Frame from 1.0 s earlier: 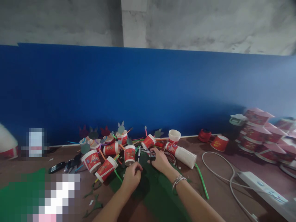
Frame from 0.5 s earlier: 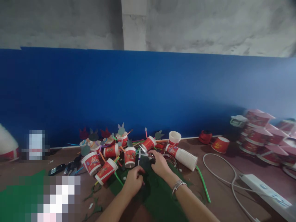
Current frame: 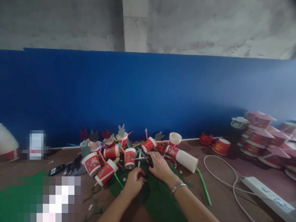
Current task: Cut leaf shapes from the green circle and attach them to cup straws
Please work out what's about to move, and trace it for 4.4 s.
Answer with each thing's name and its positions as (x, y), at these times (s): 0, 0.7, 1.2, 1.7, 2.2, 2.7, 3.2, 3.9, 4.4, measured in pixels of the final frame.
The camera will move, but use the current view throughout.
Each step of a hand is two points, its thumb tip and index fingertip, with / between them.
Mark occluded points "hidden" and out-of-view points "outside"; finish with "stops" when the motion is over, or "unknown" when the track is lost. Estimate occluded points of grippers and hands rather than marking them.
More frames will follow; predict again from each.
black-handled scissors: (147, 158) (150, 169) (143, 176) (143, 176) (143, 176) (144, 176) (145, 175) (151, 170) (149, 166)
round dark green felt piece: (144, 165) (131, 158) (133, 160) (133, 161) (133, 161) (134, 162) (136, 163) (135, 163) (143, 160)
left hand: (141, 180)/(145, 176) (134, 161)/(135, 166) (135, 162)/(133, 176) (135, 163)/(135, 174) (135, 163)/(136, 174) (137, 164)/(140, 170) (138, 167)/(140, 169) (139, 164)/(141, 165) unknown
right hand: (152, 166)/(147, 155) (143, 167)/(144, 163) (138, 180)/(137, 182) (138, 181)/(138, 183) (136, 179)/(138, 183) (137, 178)/(139, 181) (137, 177)/(140, 180) (145, 170)/(145, 172) (155, 177)/(151, 166)

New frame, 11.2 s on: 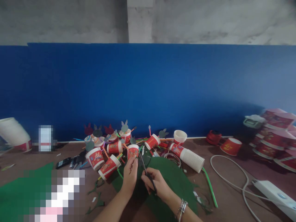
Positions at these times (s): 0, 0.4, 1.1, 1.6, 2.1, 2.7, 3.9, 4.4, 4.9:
left hand: (138, 159)/(139, 164) (140, 161)/(140, 165) (140, 164)/(141, 158) (140, 162)/(141, 164) (141, 162)/(143, 159) (141, 161)/(139, 169) (143, 162)/(145, 166) (142, 163)/(144, 166) (141, 162)/(142, 168)
right hand: (139, 177)/(143, 180) (139, 176)/(143, 178) (140, 176)/(143, 178) (140, 176)/(143, 178) (140, 175)/(144, 177) (140, 175)/(143, 177) (141, 174)/(144, 167) stops

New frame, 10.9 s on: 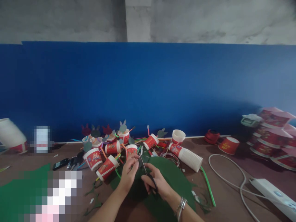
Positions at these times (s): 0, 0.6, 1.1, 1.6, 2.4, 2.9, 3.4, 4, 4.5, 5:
black-handled scissors: (147, 172) (147, 173) (148, 173) (150, 170) (148, 153) (159, 151) (156, 154) (146, 168) stops
round dark green felt piece: hidden hidden hidden hidden (143, 162) (148, 152) (143, 158) (139, 157) (139, 158) (140, 160)
left hand: (138, 161)/(139, 167) (139, 162)/(135, 171) (139, 163)/(134, 171) (138, 163)/(137, 171) (145, 185)/(140, 187) (143, 178)/(136, 178) (143, 164)/(140, 168) (140, 162)/(139, 168) (141, 164)/(140, 170) (143, 164)/(141, 171)
right hand: (141, 176)/(141, 166) (142, 178)/(140, 170) (143, 181)/(141, 172) (146, 175)/(144, 169) (148, 158)/(147, 152) (153, 148)/(155, 146) (148, 155)/(151, 151) (140, 172)/(142, 174) (140, 172)/(142, 171) (141, 171)/(146, 168)

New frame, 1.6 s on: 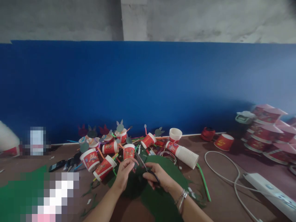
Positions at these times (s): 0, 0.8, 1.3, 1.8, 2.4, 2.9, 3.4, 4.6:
black-handled scissors: (147, 169) (145, 152) (156, 150) (153, 153) (143, 167) stops
round dark green felt piece: hidden (140, 161) (145, 151) (140, 157) (136, 156) (136, 157) stops
left hand: (135, 163)/(134, 170) (142, 184)/(137, 185) (140, 177)/(133, 177) (140, 163)/(137, 167) (137, 161)/(136, 167) (138, 163)/(137, 169) (140, 163)/(138, 170) (138, 162)/(135, 174)
right hand: (143, 174)/(141, 168) (146, 157)/(144, 151) (150, 147)/(152, 145) (145, 154)/(148, 150) (137, 171)/(139, 173) (137, 171)/(140, 170) (137, 170)/(143, 166) (139, 169)/(144, 165)

